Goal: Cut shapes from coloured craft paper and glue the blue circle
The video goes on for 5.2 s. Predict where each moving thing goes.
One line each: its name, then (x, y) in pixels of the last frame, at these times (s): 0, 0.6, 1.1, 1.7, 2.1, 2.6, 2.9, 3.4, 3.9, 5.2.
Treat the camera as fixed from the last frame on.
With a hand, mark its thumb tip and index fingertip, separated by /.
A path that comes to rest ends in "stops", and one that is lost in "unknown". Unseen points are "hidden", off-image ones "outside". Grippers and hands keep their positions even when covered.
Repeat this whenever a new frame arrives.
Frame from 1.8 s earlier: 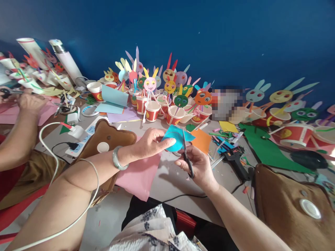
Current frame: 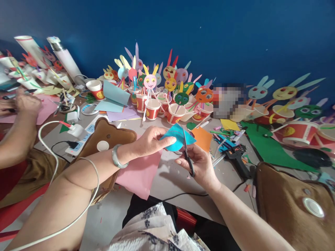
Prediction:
left hand: (177, 138)/(166, 145) (177, 136)/(165, 144) (177, 137)/(170, 144) (178, 138)/(166, 146) (177, 139)/(171, 145) (177, 138)/(169, 145) (177, 137)/(167, 144) (179, 142)/(168, 146) (180, 145)/(177, 146) (178, 143)/(172, 145)

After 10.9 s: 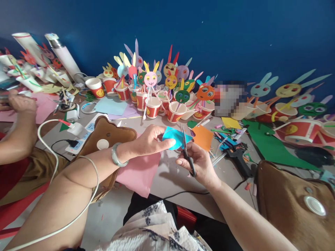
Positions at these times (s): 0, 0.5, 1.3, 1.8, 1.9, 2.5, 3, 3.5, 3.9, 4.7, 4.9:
left hand: (177, 141)/(168, 145) (177, 141)/(165, 146) (177, 141)/(164, 145) (175, 140)/(167, 143) (175, 139)/(166, 143) (176, 141)/(165, 144) (176, 141)/(165, 144) (175, 139)/(164, 143) (175, 138)/(163, 141) (175, 134)/(166, 138) unknown
right hand: (174, 162)/(182, 155) (174, 162)/(182, 154) (175, 161)/(181, 154) (175, 161)/(182, 155) (175, 161)/(182, 155) (173, 162)/(182, 153) (175, 160)/(182, 154) (175, 161)/(182, 154) (174, 160)/(182, 153) (175, 159)/(182, 153) (176, 155)/(182, 151)

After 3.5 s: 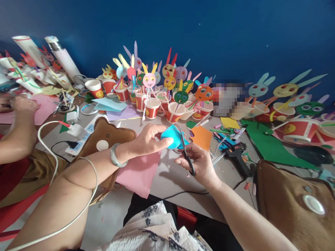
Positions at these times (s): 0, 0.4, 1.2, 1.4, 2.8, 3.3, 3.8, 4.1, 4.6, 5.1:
right hand: (174, 161)/(181, 154) (173, 160)/(181, 153) (174, 159)/(181, 153) (175, 155)/(181, 151) (177, 152)/(180, 148) (172, 159)/(176, 151) stops

